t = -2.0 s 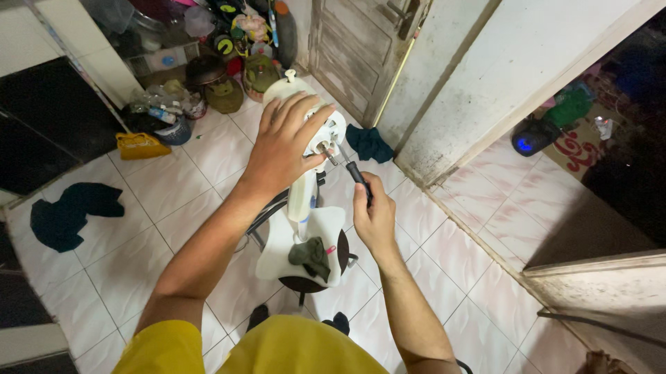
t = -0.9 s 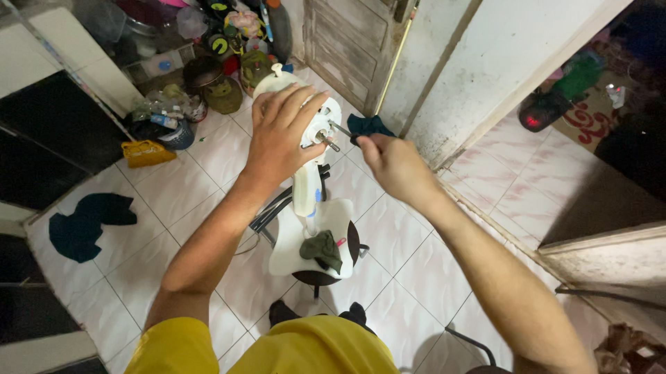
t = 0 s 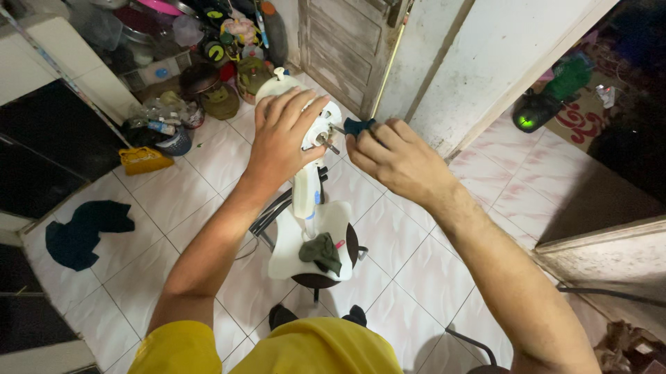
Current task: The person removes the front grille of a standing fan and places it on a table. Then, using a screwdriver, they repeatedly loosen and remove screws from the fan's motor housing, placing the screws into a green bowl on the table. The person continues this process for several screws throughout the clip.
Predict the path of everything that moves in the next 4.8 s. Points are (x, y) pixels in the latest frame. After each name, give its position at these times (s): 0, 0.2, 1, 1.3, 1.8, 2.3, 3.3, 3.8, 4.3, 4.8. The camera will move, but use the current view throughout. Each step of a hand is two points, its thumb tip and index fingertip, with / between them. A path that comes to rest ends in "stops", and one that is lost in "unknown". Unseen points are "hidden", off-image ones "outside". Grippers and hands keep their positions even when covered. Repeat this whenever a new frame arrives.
right hand: (375, 156)/(361, 133) (365, 150)/(364, 134) (362, 137)/(361, 155) (364, 158)/(358, 138) (364, 155)/(366, 143) (371, 133)/(371, 151) (356, 150)/(369, 138) (357, 161)/(353, 145) (362, 147)/(365, 138) (364, 141)/(375, 146)

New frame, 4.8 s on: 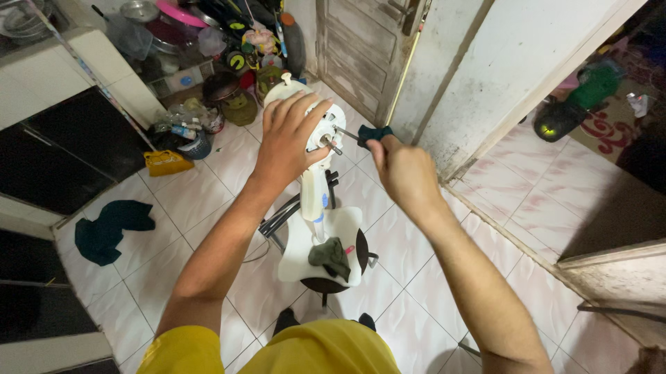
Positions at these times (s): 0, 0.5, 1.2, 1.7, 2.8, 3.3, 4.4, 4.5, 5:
black-handled screwdriver: (362, 142) (363, 141) (362, 140) (360, 138) (358, 139) (369, 141) (386, 157) (388, 158) (412, 163)
left hand: (329, 149)/(328, 103) (327, 149)/(327, 103) (327, 149)/(328, 102) (328, 149)/(327, 101) (331, 147)/(330, 102) (339, 160)/(342, 130) (339, 132)/(339, 127) (338, 133)/(338, 128) (379, 145)/(381, 142)
right hand: (370, 143)/(382, 149) (378, 135)/(377, 148) (371, 140)/(383, 149) (364, 150)/(372, 126) (370, 160)/(367, 143) (373, 148)/(382, 142) (394, 166)/(394, 157) (398, 166)/(396, 157) (424, 170)/(416, 165)

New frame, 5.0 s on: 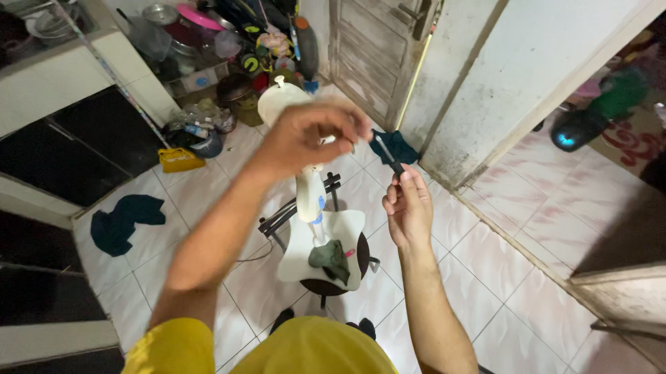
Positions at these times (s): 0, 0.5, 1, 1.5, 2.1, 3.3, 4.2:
black-handled screwdriver: (396, 166) (430, 205) (524, 336) outside outside outside outside
small metal screw: (353, 150) (385, 188) (456, 245) (562, 324) outside hidden hidden
left hand: (348, 147)/(350, 144) (376, 184)/(381, 180) (444, 241)/(448, 237) (560, 319)/(557, 327) outside outside outside
right hand: (408, 174)/(400, 168) (442, 218)/(433, 209) (532, 360)/(523, 343) outside outside outside outside

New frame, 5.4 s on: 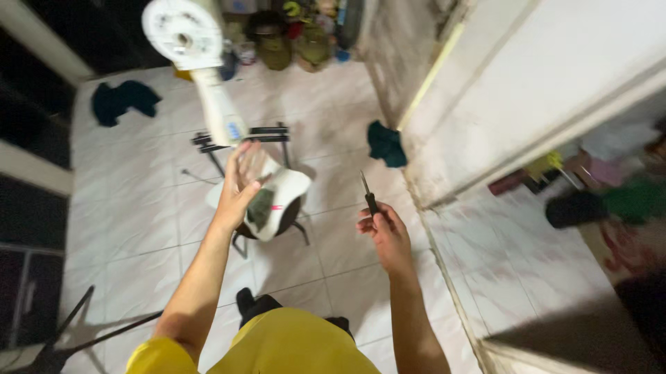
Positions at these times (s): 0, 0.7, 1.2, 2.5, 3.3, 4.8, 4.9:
black-handled screwdriver: (370, 198) (229, 114) (202, 83) (190, 86) (169, 77) (176, 77) (177, 76)
left hand: (254, 185)/(245, 152) (159, 118)/(143, 66) (163, 79)/(122, 8) (175, 61)/(157, 3) (173, 63)/(155, 4) (175, 63)/(149, 4) (174, 64)/(147, 3)
right hand: (378, 213)/(370, 202) (233, 129)/(233, 121) (205, 98)/(211, 90) (185, 98)/(196, 93) (175, 102)/(161, 78) (170, 79)/(180, 88) (172, 78)/(176, 95)

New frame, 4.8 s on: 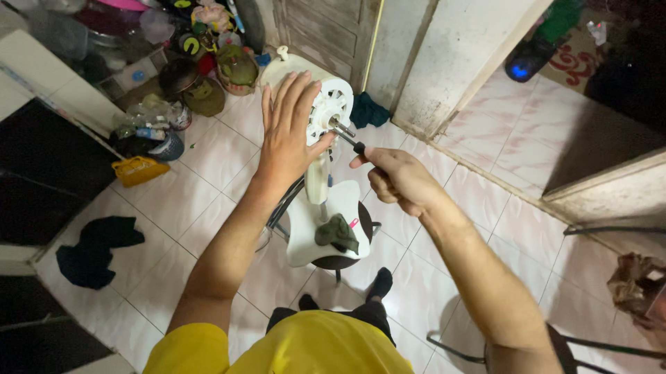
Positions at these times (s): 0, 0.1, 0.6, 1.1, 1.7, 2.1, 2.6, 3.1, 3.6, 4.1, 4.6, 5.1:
black-handled screwdriver: (359, 148) (356, 146) (363, 147) (363, 135) (360, 137) (366, 136) stops
left hand: (332, 137)/(316, 84) (333, 138)/(315, 84) (338, 148)/(317, 86) (337, 142)/(315, 84) (334, 141)/(315, 84) (332, 142)/(313, 81) (334, 145)/(269, 93) (331, 138)/(274, 88) (336, 137)/(276, 87) (337, 138)/(307, 86) stops
right hand: (362, 152)/(362, 157) (361, 150)/(359, 168) (365, 152)/(372, 158) (366, 149)/(380, 141) (373, 161)/(367, 145) (371, 144)/(376, 138) (371, 137)/(377, 139) (372, 140)/(379, 139) (367, 149)/(379, 130) (370, 149)/(377, 125) (374, 152)/(372, 131) (378, 153)/(365, 137)

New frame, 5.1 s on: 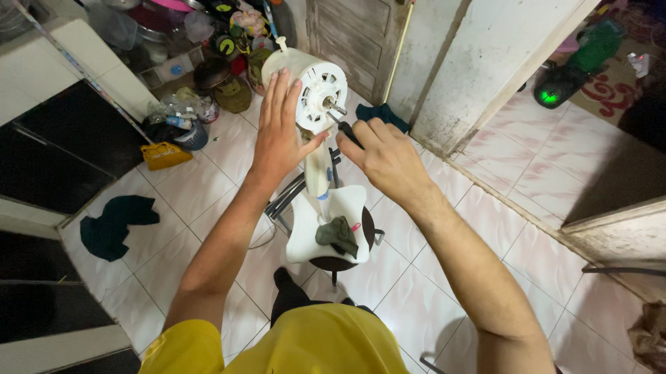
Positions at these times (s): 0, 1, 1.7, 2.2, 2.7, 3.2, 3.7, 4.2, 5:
black-handled screwdriver: (344, 128) (352, 127) (344, 126) (353, 125) (358, 130) (359, 130) (354, 129) (353, 128) (360, 130)
left hand: (326, 135)/(296, 81) (327, 136)/(296, 83) (326, 135)/(296, 83) (325, 135)/(295, 83) (326, 136)/(297, 84) (326, 135)/(298, 83) (328, 138)/(299, 85) (328, 138)/(300, 85) (321, 135)/(330, 121)
right hand: (357, 149)/(345, 133) (357, 138)/(368, 134) (357, 147)/(354, 134) (363, 130)/(369, 129) (379, 126)/(373, 150) (374, 128)/(377, 141) (365, 139)/(372, 139) (365, 149)/(358, 135) (370, 149)/(370, 129)

